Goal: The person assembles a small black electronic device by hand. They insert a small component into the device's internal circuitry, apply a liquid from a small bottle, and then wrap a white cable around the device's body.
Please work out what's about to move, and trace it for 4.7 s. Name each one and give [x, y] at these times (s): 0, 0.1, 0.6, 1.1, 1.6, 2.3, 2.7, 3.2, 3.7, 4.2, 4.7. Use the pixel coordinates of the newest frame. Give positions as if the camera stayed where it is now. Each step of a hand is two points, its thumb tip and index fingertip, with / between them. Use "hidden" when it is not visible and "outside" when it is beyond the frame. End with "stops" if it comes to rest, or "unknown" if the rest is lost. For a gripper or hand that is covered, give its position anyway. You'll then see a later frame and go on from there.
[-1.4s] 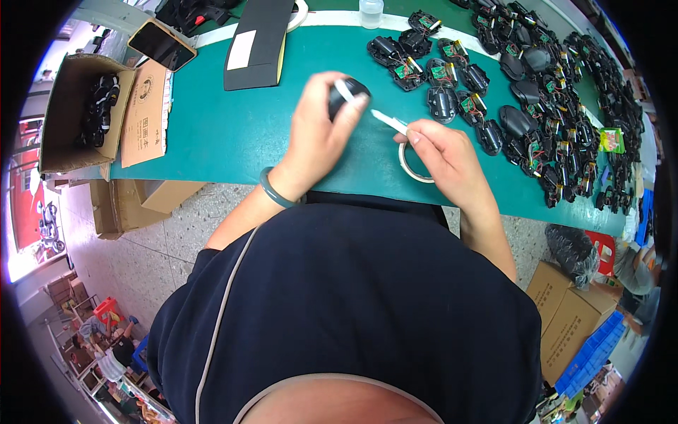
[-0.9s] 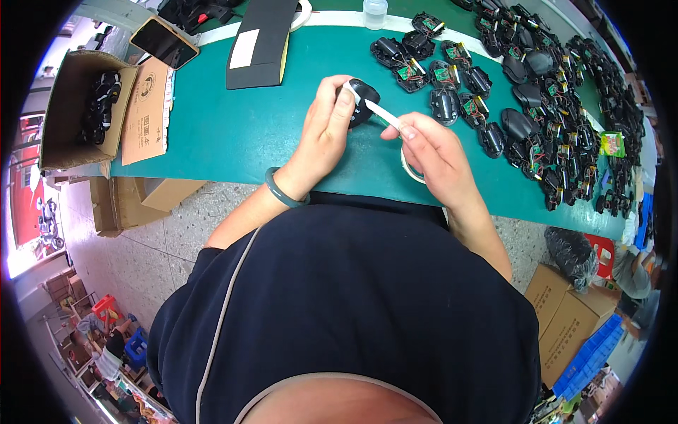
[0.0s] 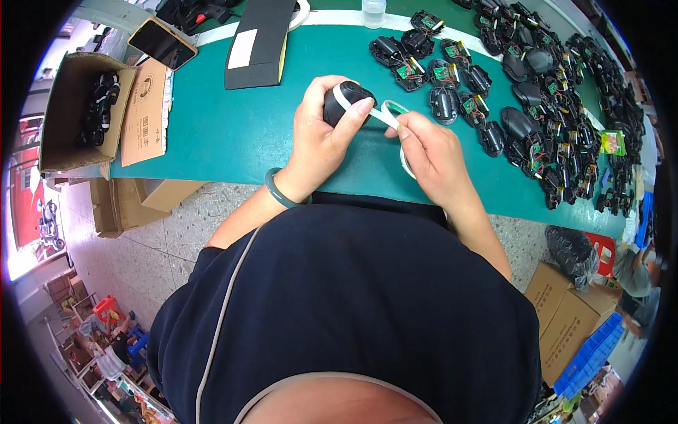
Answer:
black oval device wrapped with white tape: [347, 104] [347, 104] [351, 117] [335, 107] [361, 120] [380, 165] [379, 130] [331, 114] [136, 107] hidden hidden
thin white tape roll with green inner core: [399, 119] [400, 117] [404, 112] [421, 89] [419, 88] [401, 105] [413, 113] [358, 98] [384, 142] [414, 104] [383, 114]
left hand: [369, 104]/[351, 89] [369, 104]/[351, 88] [373, 122]/[353, 96] [340, 107]/[339, 83] [347, 99]/[375, 115] [375, 141]/[409, 158] [363, 123]/[379, 91] [353, 124]/[340, 86] [120, 110]/[128, 110] [117, 77]/[119, 70] [347, 94]/[355, 80]
right hand: [403, 130]/[397, 132] [404, 129]/[398, 131] [409, 129]/[402, 132] [399, 131]/[424, 72] [396, 117]/[425, 95] [399, 157]/[414, 113] [387, 136]/[410, 121] [337, 119]/[358, 107] [380, 149]/[388, 150] [424, 128]/[418, 127] [436, 36]/[431, 23]

